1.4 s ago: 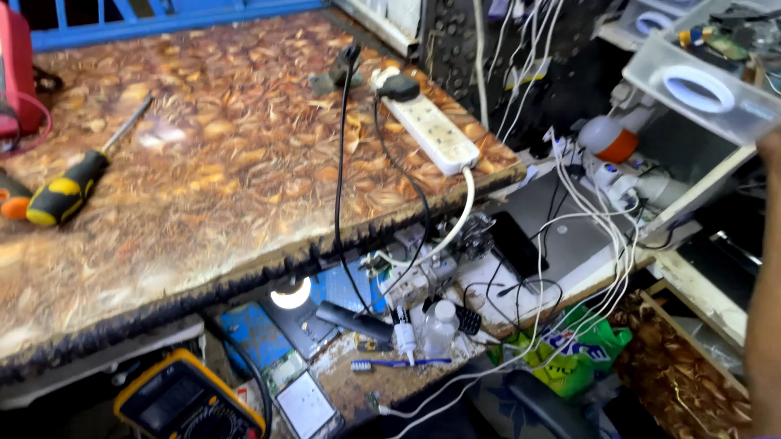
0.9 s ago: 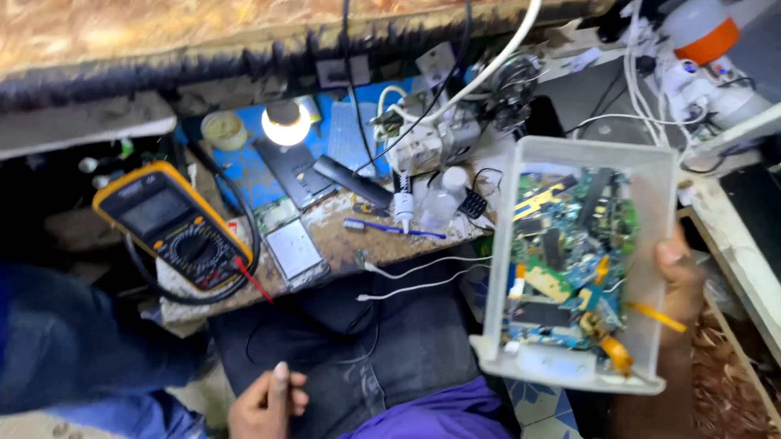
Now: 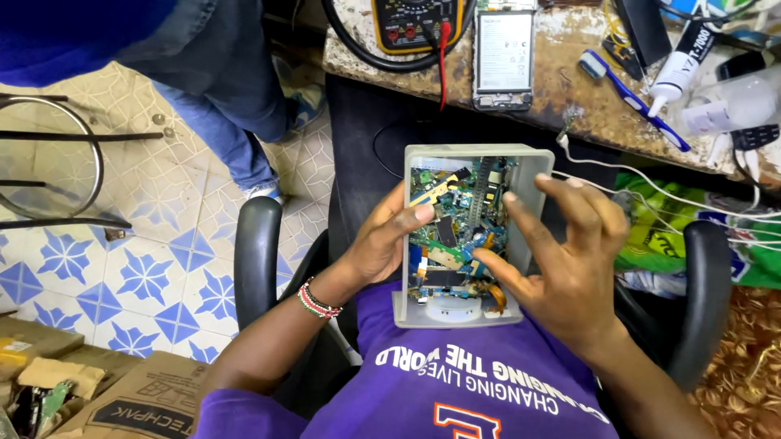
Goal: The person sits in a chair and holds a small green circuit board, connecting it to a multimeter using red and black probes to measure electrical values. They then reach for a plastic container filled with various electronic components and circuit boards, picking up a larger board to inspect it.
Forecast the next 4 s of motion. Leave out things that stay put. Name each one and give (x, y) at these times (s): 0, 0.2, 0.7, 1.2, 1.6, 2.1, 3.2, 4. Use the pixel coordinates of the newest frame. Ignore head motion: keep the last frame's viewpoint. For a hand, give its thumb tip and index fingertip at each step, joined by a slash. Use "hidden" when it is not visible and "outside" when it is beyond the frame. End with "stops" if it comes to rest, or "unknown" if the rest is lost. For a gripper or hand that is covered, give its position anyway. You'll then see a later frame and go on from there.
black component tape strip: (481, 189) (481, 189) (524, 210) (523, 204) (524, 203) hidden (449, 166) (449, 166)
right hand: (472, 250)/(507, 199) (482, 218)/(489, 199) (577, 204)/(562, 206) (569, 205)/(550, 203) (547, 209)/(561, 213) (466, 203)/(479, 188) (502, 220)/(503, 216) (464, 240)/(467, 236)

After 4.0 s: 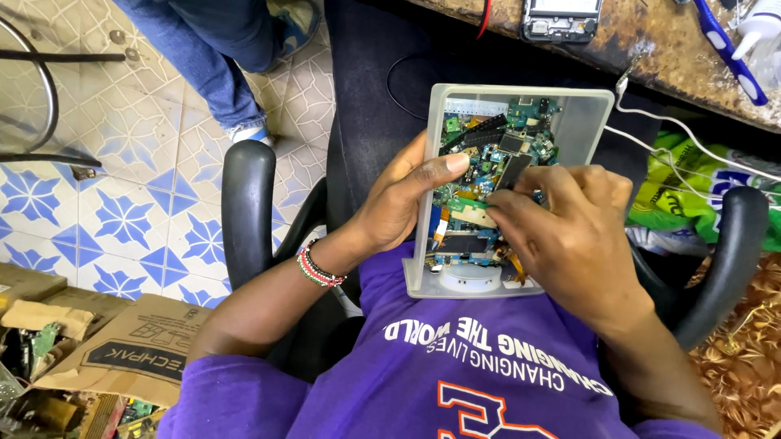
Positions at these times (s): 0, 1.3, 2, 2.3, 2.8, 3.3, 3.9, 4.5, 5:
white charging cable: (683, 132) (683, 132) (683, 132) (683, 132) (683, 132) (683, 132) (726, 138) hidden hidden
left hand: (460, 162)/(477, 125) (469, 135)/(486, 110) (468, 136)/(484, 109) (469, 136)/(485, 109) (465, 143)/(483, 116) (457, 152)/(470, 134) (458, 151)/(472, 130) (462, 135)/(477, 105) (478, 134)/(489, 117)
right hand: (489, 207)/(494, 202) (465, 185)/(458, 185) (523, 188)/(514, 161) (498, 206)/(492, 177) (486, 204)/(478, 181) (615, 119)/(613, 105) (662, 78)/(670, 69) (645, 61)/(647, 56) (663, 50)/(659, 45)

